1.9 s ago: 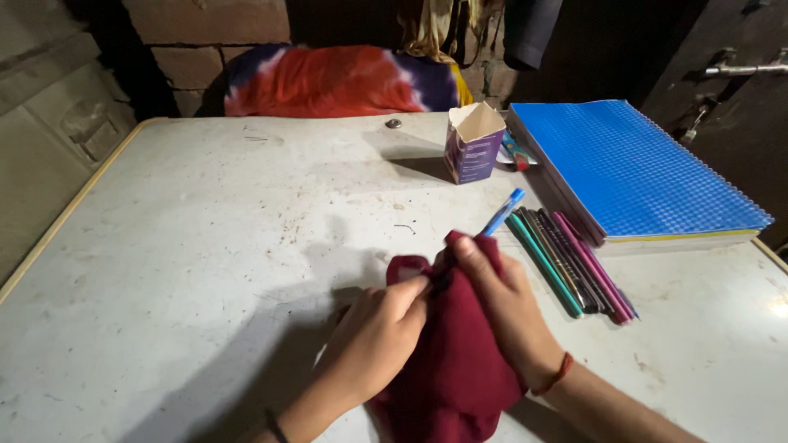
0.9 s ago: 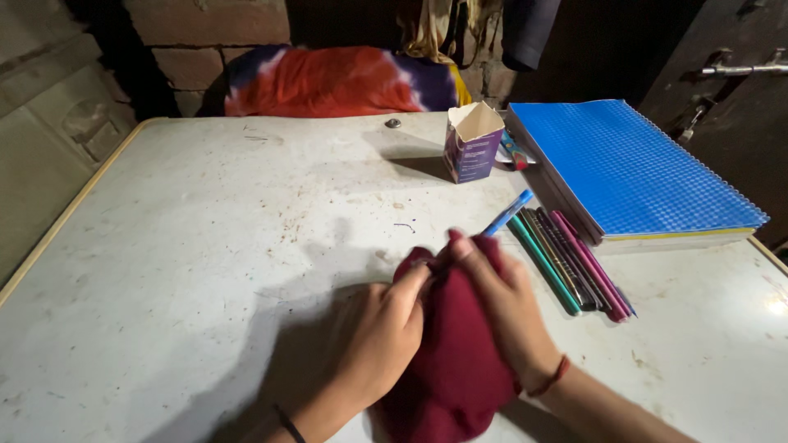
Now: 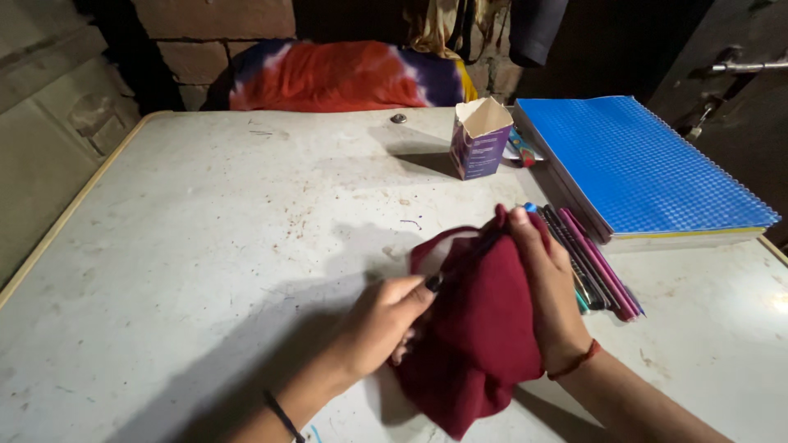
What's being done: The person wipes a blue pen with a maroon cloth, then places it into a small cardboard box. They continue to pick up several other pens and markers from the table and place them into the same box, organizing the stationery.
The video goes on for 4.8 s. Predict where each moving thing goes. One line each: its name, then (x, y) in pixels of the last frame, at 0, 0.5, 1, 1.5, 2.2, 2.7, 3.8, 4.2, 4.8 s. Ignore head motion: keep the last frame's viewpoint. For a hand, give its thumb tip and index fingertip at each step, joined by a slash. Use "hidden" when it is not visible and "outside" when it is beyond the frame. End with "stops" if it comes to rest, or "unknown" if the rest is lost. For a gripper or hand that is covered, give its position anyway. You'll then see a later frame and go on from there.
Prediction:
blue pen: (474, 252) (473, 252) (475, 251) (468, 254) (468, 253) (498, 225) (495, 224) (503, 214) (508, 212)
maroon cloth: (474, 326) (473, 328) (472, 325) (475, 329) (469, 329) (460, 345) (455, 352) (469, 334) (490, 297)
left hand: (435, 279)/(431, 313) (433, 282)/(429, 311) (441, 281)/(434, 284) (435, 290)/(417, 282) (434, 279)/(421, 302) (430, 275)/(426, 291) (423, 283)/(431, 280) (429, 280)/(426, 288) (408, 293)/(427, 273)
right hand: (520, 213)/(493, 215) (520, 215)/(492, 221) (523, 214)/(493, 228) (513, 218)/(484, 230) (506, 223)/(483, 234) (467, 249)/(453, 255) (468, 247)/(448, 258) (490, 227)/(467, 230) (541, 205)/(518, 213)

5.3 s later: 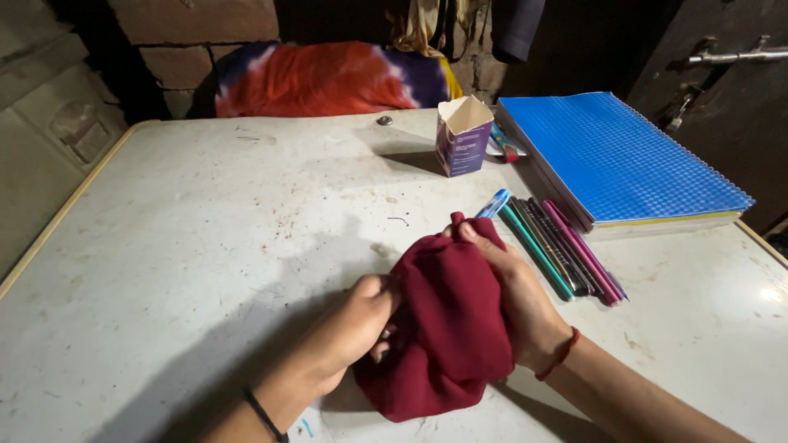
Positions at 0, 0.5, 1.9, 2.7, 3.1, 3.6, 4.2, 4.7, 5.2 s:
blue pen: (490, 208) (422, 243) (365, 241) (332, 223) (349, 106) (383, 54) (426, 68) (379, 71) (424, 163)
maroon cloth: (443, 322) (468, 359) (474, 373) (469, 310) (335, 306) (154, 289) (125, 212) stops
small purple cardboard box: (463, 138) (463, 138) (463, 138) (463, 138) (463, 138) (463, 138) (468, 123) (451, 151) (449, 227)
left hand: (396, 290)/(411, 299) (397, 234)/(407, 226) (311, 171)/(314, 184) (252, 160)/(256, 192) (249, 89)/(261, 117) (284, 27)/(292, 60) (372, 88)/(371, 96) (294, 49)/(306, 71) (399, 73)/(389, 82)
right hand: (469, 231)/(451, 241) (419, 282)/(408, 303) (424, 320)/(413, 324) (450, 359)/(433, 300) (298, 342)/(282, 323) (265, 311)/(241, 266) (455, 143)/(524, 61) (445, 180)/(484, 93) (456, 275)/(473, 164)

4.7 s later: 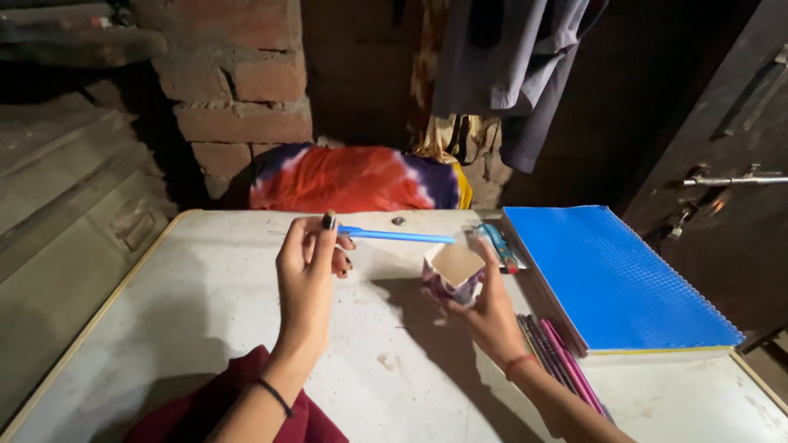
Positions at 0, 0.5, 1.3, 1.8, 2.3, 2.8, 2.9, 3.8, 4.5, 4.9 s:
blue pen: (394, 235) (425, 311) (433, 317) (430, 321) (435, 310) (428, 310) (428, 311) (421, 312) stops
small purple cardboard box: (453, 276) (447, 357) stops
teal pen: (530, 379) (530, 379) (530, 379) (532, 375) (529, 369) (534, 298) (522, 290) (470, 307) stops
left hand: (332, 221)/(338, 232) (408, 242)/(401, 245) (442, 289)/(420, 296) (436, 294)/(420, 302) (437, 310)/(427, 312) (432, 308)/(423, 319) (431, 309)/(423, 318) (424, 302)/(421, 307) (427, 305)/(423, 308) (425, 303)/(421, 302)
right hand: (446, 305)/(481, 236) (452, 404)/(469, 301) (541, 367)/(521, 330) (517, 361)/(539, 359) (521, 354)/(522, 351) (546, 278)/(540, 292) (536, 272)/(528, 286) (472, 303)/(472, 307) (464, 307)/(470, 306) (475, 299)/(475, 304)

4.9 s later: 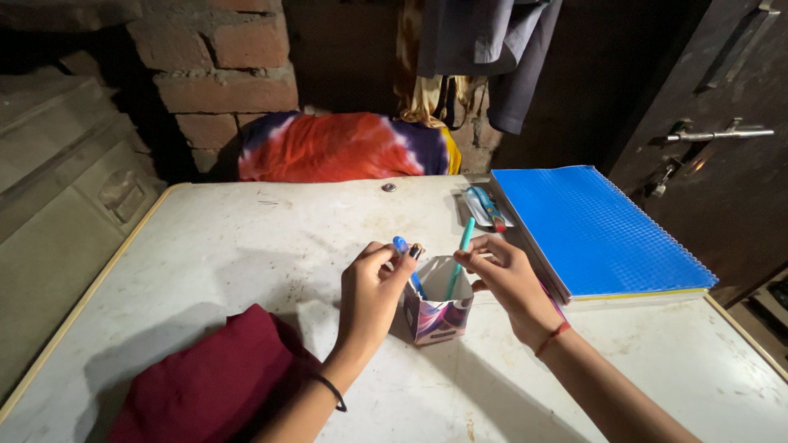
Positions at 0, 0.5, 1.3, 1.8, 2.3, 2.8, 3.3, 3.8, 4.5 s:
pink pen: (583, 349) (583, 349) (583, 349) (583, 349) (583, 349) (583, 349) (583, 349) (585, 344) (576, 328)
left hand: (414, 257)/(409, 256) (411, 254)/(403, 260) (421, 271)/(410, 260) (420, 275)/(408, 266) (417, 277)/(395, 264) (408, 287)/(380, 267) (546, 373)/(550, 317) (525, 342)/(530, 290) (532, 322)/(515, 280)
right hand: (463, 253)/(462, 258) (458, 257)/(458, 261) (488, 271)/(490, 256) (551, 298)/(537, 274) (554, 316)/(530, 277) (549, 315)/(537, 279) (555, 323)/(544, 293) (543, 323)/(535, 283) (534, 315)/(529, 280)

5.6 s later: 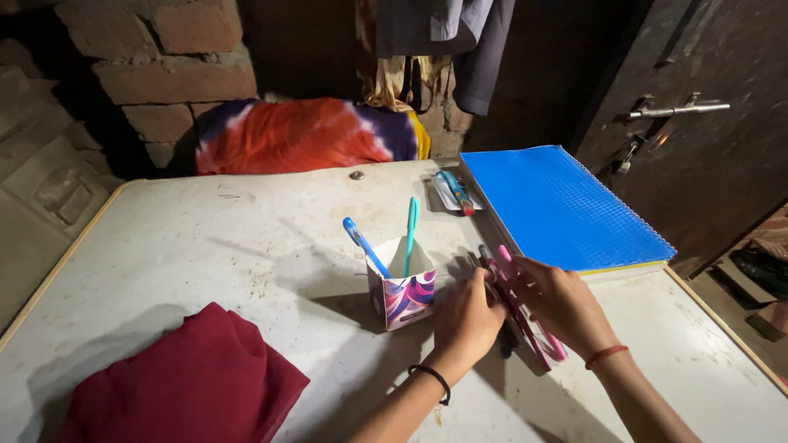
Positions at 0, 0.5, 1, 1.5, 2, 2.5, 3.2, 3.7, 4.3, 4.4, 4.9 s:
pink pen: (532, 303) (530, 263) (520, 251) (475, 225) (413, 261) (411, 278) (413, 280) stops
left hand: (499, 303)/(486, 276) (517, 309)/(502, 277) (520, 279)/(506, 276) (452, 252)/(445, 245) (398, 293)/(391, 257) (392, 302)/(396, 268) (401, 305)/(396, 265) (413, 303)/(396, 274) (505, 351)/(504, 328) (501, 358)/(501, 332) (480, 346)/(485, 325)
right hand: (517, 284)/(515, 270) (529, 264)/(525, 247) (525, 263)/(518, 241) (486, 242)/(483, 215) (436, 268)/(437, 240) (424, 293)/(421, 264) (420, 303)/(415, 257) (491, 267)/(484, 229) (526, 303)/(519, 287) (529, 305)/(525, 294) (521, 310)/(511, 293)

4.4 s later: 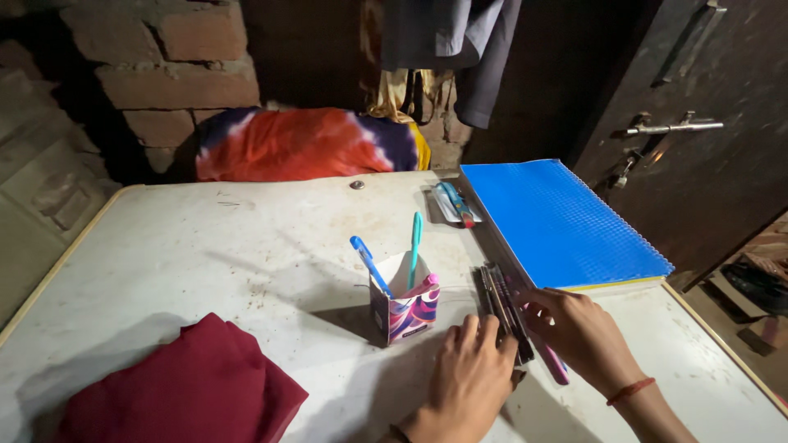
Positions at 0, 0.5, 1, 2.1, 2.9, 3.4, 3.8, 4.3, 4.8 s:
black pen: (492, 299) (483, 299) (472, 297) (405, 222) (388, 237) (392, 247) (390, 251) (393, 259) (389, 252)
left hand: (502, 369)/(502, 342) (480, 356)/(485, 336) (477, 353)/(476, 332) (399, 178)/(399, 160) (372, 186)/(377, 172) (383, 201)/(388, 184) (382, 207)/(384, 193) (383, 224)/(384, 205) (381, 215)/(375, 192)
right hand: (529, 316)/(525, 304) (521, 320)/(511, 304) (497, 354)/(481, 324) (413, 229)/(411, 218) (403, 243)/(393, 222) (417, 262)/(404, 243) (425, 270)/(404, 254) (423, 260)/(414, 246) (471, 249)/(462, 232)

